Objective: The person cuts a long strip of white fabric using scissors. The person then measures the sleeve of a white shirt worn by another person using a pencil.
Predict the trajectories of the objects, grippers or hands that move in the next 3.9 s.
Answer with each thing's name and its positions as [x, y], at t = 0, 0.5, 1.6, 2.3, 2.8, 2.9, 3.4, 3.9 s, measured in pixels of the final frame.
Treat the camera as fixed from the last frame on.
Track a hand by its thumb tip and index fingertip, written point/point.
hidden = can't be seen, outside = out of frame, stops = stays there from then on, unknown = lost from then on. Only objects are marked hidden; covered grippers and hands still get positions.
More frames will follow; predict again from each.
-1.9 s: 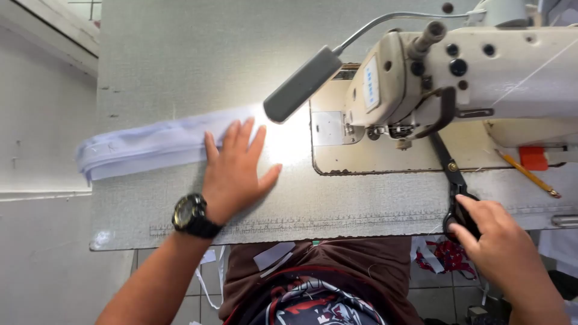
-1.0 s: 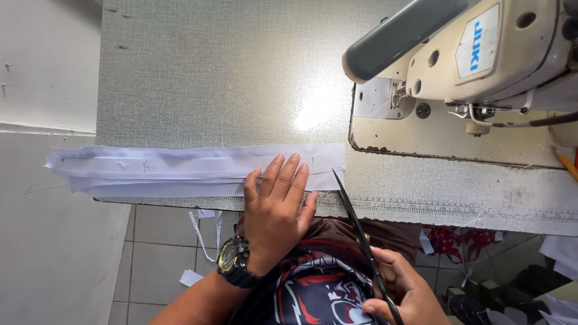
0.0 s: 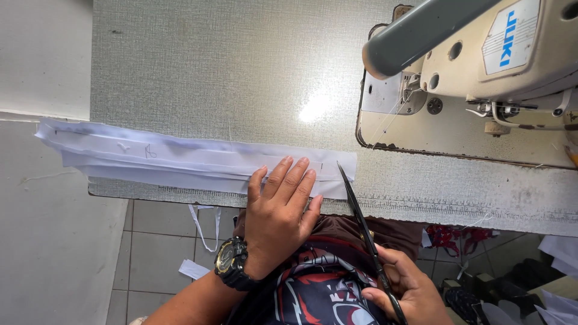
long white fabric strip: [199, 164] [198, 127] [249, 89] [257, 90] [258, 93] [259, 96] [267, 105] [278, 130]
left hand: [321, 195]/[315, 176] [313, 190]/[314, 180] [331, 214]/[325, 216] [334, 230]/[330, 233] [333, 231]/[329, 238] [336, 237]/[331, 241] [342, 268]/[340, 230] [325, 245]/[337, 233]
right hand: [366, 292]/[371, 245] [369, 291]/[372, 246] [364, 295]/[367, 247] [363, 296]/[364, 263] [367, 300]/[370, 276] [367, 297]/[367, 266] [368, 296]/[369, 276] [358, 288]/[356, 255]

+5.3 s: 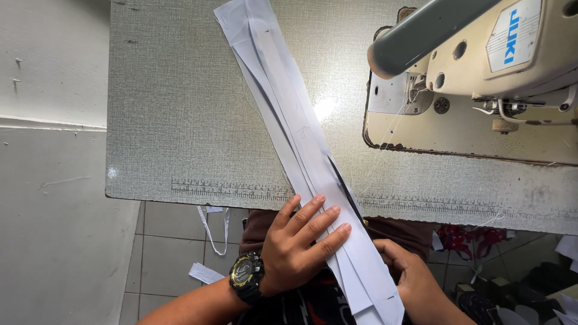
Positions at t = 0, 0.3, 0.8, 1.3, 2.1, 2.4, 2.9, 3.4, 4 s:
long white fabric strip: [305, 158] [309, 161] [315, 179] [317, 182] [326, 194] [327, 194] [329, 203] [325, 201] [333, 220]
black tailor's scissors: [368, 231] [371, 236] [372, 232] [377, 240] [374, 242] [374, 237] [374, 241] [373, 238] [367, 233]
left hand: [336, 242]/[346, 230] [339, 247]/[349, 233] [345, 260]/[360, 250] [331, 217]/[344, 206] [330, 236]/[351, 223] [338, 240]/[354, 225] [345, 251]/[358, 236] [345, 242]/[343, 200] [343, 259]/[349, 228]
right hand: [364, 286]/[359, 248] [373, 290]/[365, 259] [371, 280]/[364, 254] [378, 284]/[368, 262] [372, 298]/[368, 259] [377, 294]/[370, 254] [374, 294]/[366, 257] [378, 294]/[370, 262] [369, 286]/[365, 249]

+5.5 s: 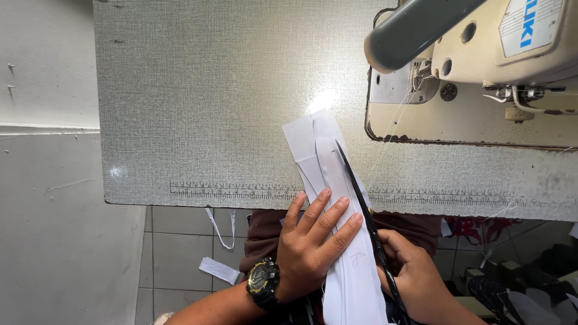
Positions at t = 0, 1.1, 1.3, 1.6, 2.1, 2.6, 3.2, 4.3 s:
long white fabric strip: [345, 244] [318, 243] [309, 245] [302, 246] [296, 248] [303, 237] [301, 213] [326, 210]
black tailor's scissors: [369, 220] [385, 214] [391, 214] [401, 216] [407, 204] [387, 186] [402, 167] [362, 172]
left hand: [348, 232]/[358, 219] [318, 249]/[335, 238] [306, 251]/[324, 240] [299, 254]/[315, 243] [298, 257]/[312, 244] [300, 265]/[314, 253] [284, 219]/[318, 193] [309, 236]/[340, 188]
right hand: [366, 265]/[364, 237] [385, 262]/[384, 244] [396, 269]/[394, 248] [411, 265]/[402, 243] [421, 251]/[415, 237] [406, 230]/[418, 216] [413, 216]/[422, 185] [370, 231]/[365, 196]

